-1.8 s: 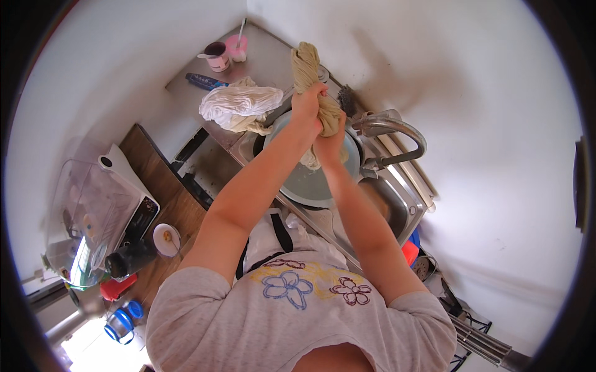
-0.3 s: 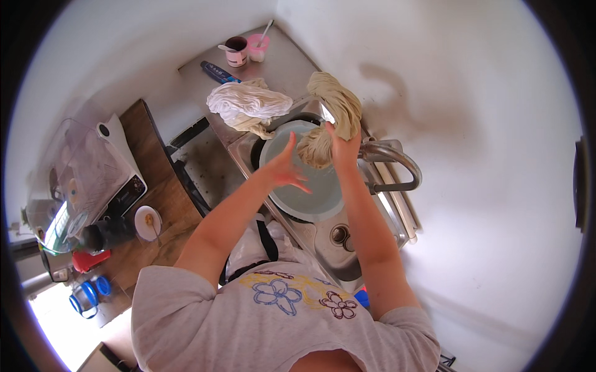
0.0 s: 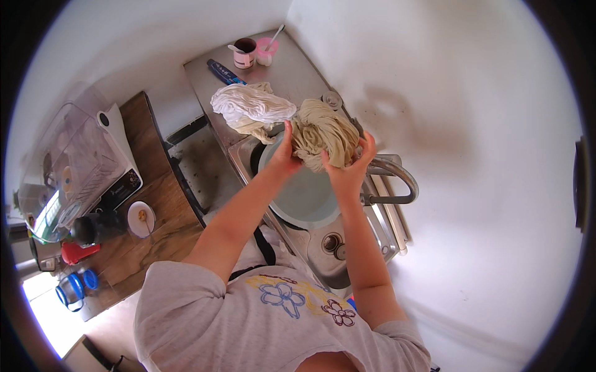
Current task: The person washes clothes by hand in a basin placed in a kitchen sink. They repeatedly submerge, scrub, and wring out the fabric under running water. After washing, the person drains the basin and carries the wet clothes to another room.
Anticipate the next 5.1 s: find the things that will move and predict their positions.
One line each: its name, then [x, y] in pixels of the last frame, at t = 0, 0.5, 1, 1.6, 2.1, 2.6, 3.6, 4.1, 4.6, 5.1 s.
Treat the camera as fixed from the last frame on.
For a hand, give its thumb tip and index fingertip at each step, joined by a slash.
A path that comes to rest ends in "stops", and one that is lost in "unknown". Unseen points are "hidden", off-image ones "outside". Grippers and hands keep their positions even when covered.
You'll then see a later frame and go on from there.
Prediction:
khaki wet garment: [324, 134] [318, 149] [310, 137] [315, 168] [301, 182] [298, 193] [258, 106] [261, 97] stops
left hand: [285, 121]/[312, 126] [298, 119]/[314, 124] [306, 124]/[300, 111] [315, 199]/[326, 191] [308, 209]/[314, 208] [302, 213]/[311, 209] [240, 87]/[229, 84] [259, 84]/[252, 71] [268, 124]/[263, 106] [263, 176]/[253, 165]
right hand: [327, 150]/[350, 131] [329, 176]/[330, 156] [346, 148]/[328, 139] [303, 147]/[297, 154] [289, 161]/[288, 172] [285, 170]/[288, 177] [276, 104]/[288, 107] [260, 104]/[268, 97] [328, 183]/[340, 173] [336, 189]/[343, 186]

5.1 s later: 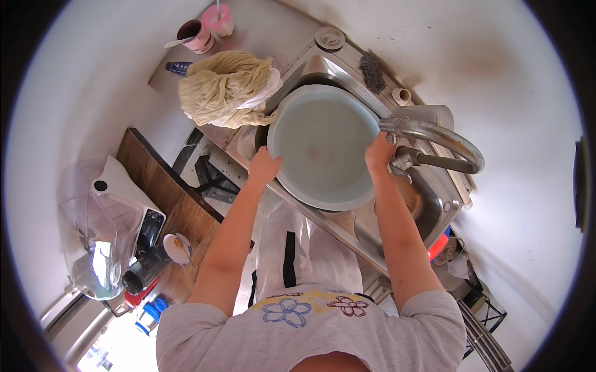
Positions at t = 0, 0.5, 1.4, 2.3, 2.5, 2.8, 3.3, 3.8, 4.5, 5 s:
pale blue plastic basin: [325, 148] [323, 146] [311, 152] [306, 156] [297, 163] [288, 171] [264, 191] [321, 228] [338, 169] [330, 152]
left hand: [280, 159]/[266, 149] [276, 159]/[266, 153] [314, 135]/[309, 124] [370, 193]/[357, 167] [371, 209]/[359, 181] [369, 237]/[361, 208] [283, 265]/[276, 235] [244, 199]/[245, 176] [270, 137]/[273, 130] [261, 110]/[258, 114]
right hand: [375, 140]/[383, 135] [371, 137]/[377, 127] [344, 154]/[342, 142] [322, 149]/[325, 125] [311, 150]/[316, 123] [301, 152]/[305, 123] [312, 158]/[317, 132] [397, 227]/[414, 203] [399, 179]/[414, 154] [388, 167]/[404, 144]

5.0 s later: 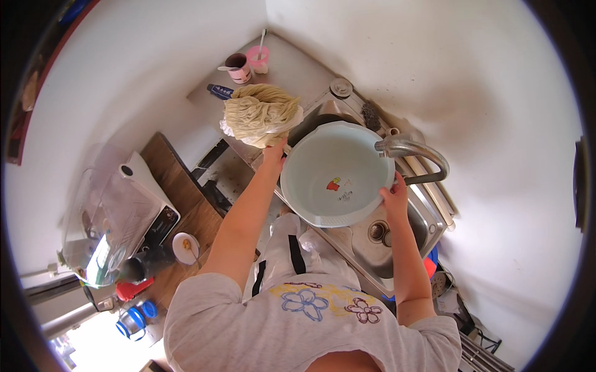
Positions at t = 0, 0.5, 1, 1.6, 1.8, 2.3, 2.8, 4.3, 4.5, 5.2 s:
khaki wet garment: [262, 111] [262, 111] [262, 111] [295, 138] [330, 164] [332, 179] [321, 167] outside outside [115, 343]
bundle of white and cream wet clothes: [267, 137] [263, 134] [276, 143] [265, 128] [298, 147] hidden hidden hidden hidden hidden
pale blue plastic basin: [337, 174] [334, 172] [323, 165] [323, 165] [323, 165] [334, 174] [326, 167] outside outside [110, 346]
left hand: [282, 140]/[278, 144] [274, 147]/[277, 147] [254, 135]/[244, 150] [278, 162]/[277, 144] [310, 170]/[306, 157] [300, 182]/[283, 162] [277, 167]/[266, 147] outside outside [114, 350]/[110, 347]
right hand: [382, 189]/[394, 173] [374, 191]/[390, 178] [280, 98]/[291, 86] [309, 140]/[320, 123] [342, 175]/[355, 164] [374, 173]/[382, 161] [383, 166]/[390, 152] [167, 369]/[160, 363] [153, 368]/[147, 364] [107, 329]/[102, 321]

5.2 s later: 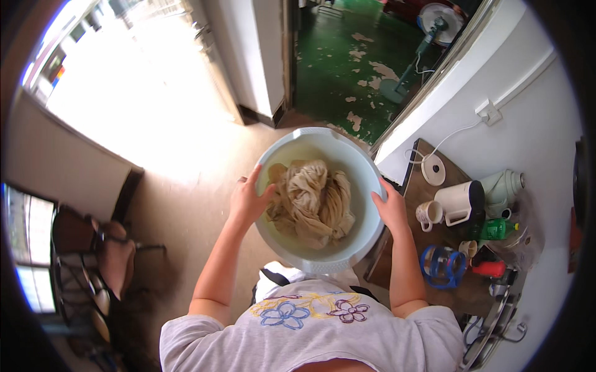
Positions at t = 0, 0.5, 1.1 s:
khaki wet garment: [312, 202] [349, 100] [380, 39]
pale blue plastic basin: [319, 200] [356, 93] [385, 35]
left hand: [271, 189]/[255, 165] [327, 84]/[317, 68] [366, 27]/[362, 22]
right hand: [373, 194]/[381, 180] [396, 107]/[402, 105] [411, 49]/[416, 52]

